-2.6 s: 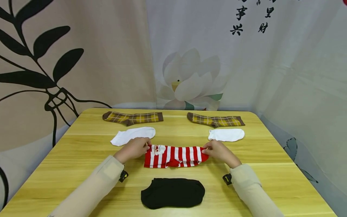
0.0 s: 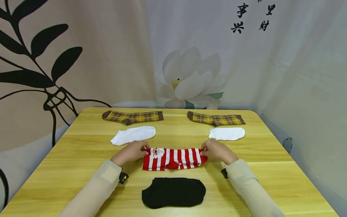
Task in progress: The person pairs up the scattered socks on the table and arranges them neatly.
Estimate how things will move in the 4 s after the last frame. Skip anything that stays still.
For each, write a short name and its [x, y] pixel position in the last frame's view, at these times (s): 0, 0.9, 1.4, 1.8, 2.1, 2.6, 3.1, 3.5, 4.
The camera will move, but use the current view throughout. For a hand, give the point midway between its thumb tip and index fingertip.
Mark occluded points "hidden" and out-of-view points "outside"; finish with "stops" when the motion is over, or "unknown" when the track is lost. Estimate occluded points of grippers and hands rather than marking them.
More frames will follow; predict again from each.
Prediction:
left hand: [146, 151] [120, 132] [109, 131] [107, 133] [107, 134] [108, 136] [111, 139] stops
right hand: [198, 153] [178, 132] [168, 125] [157, 123] [153, 124] [152, 128] [151, 130] stops

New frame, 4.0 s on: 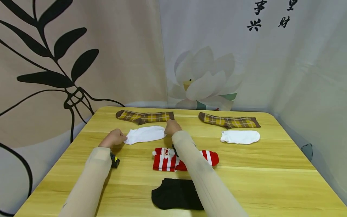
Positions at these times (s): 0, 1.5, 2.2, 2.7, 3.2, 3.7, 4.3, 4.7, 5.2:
white ankle sock: [145, 134] [144, 131] [156, 130] [172, 130] [187, 131] [191, 137] [189, 139] [190, 140] [193, 142]
left hand: [121, 139] [121, 135] [135, 131] [149, 129] [162, 130] [166, 134] [165, 137] stops
right hand: [163, 131] [164, 129] [177, 129] [191, 130] [204, 133] [208, 137] stops

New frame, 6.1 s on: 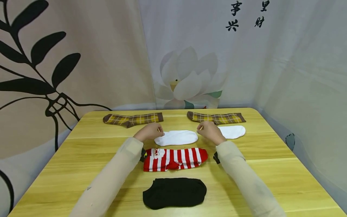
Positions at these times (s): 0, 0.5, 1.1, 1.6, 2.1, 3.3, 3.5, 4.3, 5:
white ankle sock: [230, 132] [230, 132] [230, 132] [230, 132] [230, 132] [229, 131] [229, 132] [229, 131] [227, 125]
left hand: [160, 135] [175, 131] [191, 130] [200, 132] [209, 133] [208, 133] [208, 133] [208, 132] [205, 127]
right hand: [194, 131] [207, 129] [227, 126] [240, 129] [242, 130] [241, 135] [241, 136] [242, 134] [242, 127]

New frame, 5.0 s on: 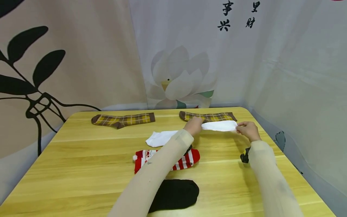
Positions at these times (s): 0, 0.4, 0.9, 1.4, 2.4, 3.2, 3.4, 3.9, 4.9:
white ankle sock: [219, 126] [217, 122] [207, 119] [197, 120] [174, 127] [167, 136] [167, 137] [166, 137] [161, 138]
left hand: [197, 127] [192, 123] [182, 121] [173, 121] [152, 130] [147, 138] [148, 139] stops
right hand: [233, 127] [232, 123] [223, 120] [215, 121] [191, 128] [185, 137] [184, 138] [185, 140] [184, 142]

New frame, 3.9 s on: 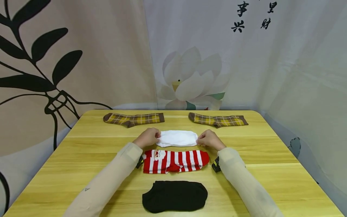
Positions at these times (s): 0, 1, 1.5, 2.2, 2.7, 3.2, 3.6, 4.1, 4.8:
white ankle sock: [177, 138] [172, 138] [159, 136] stops
left hand: [156, 140] [155, 141] [151, 133] [127, 116] [113, 113] [105, 117] [105, 118] [105, 126] [101, 127]
right hand: [194, 142] [193, 143] [190, 131] [178, 113] [169, 114] [164, 117] [160, 120] [161, 124] [163, 124]

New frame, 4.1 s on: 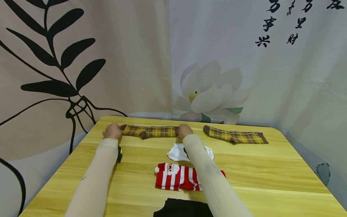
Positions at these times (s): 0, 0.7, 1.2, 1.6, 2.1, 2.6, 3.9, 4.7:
yellow and brown plaid sock: [149, 131] [150, 136] [154, 134] [161, 131] [174, 129] [186, 132] [193, 137] [192, 137]
left hand: [119, 132] [116, 133] [117, 129] [125, 126] [136, 122] [149, 123] [159, 131] [158, 133]
right hand: [175, 134] [177, 134] [182, 128] [191, 127] [208, 127] [221, 131] [221, 142] [221, 142]

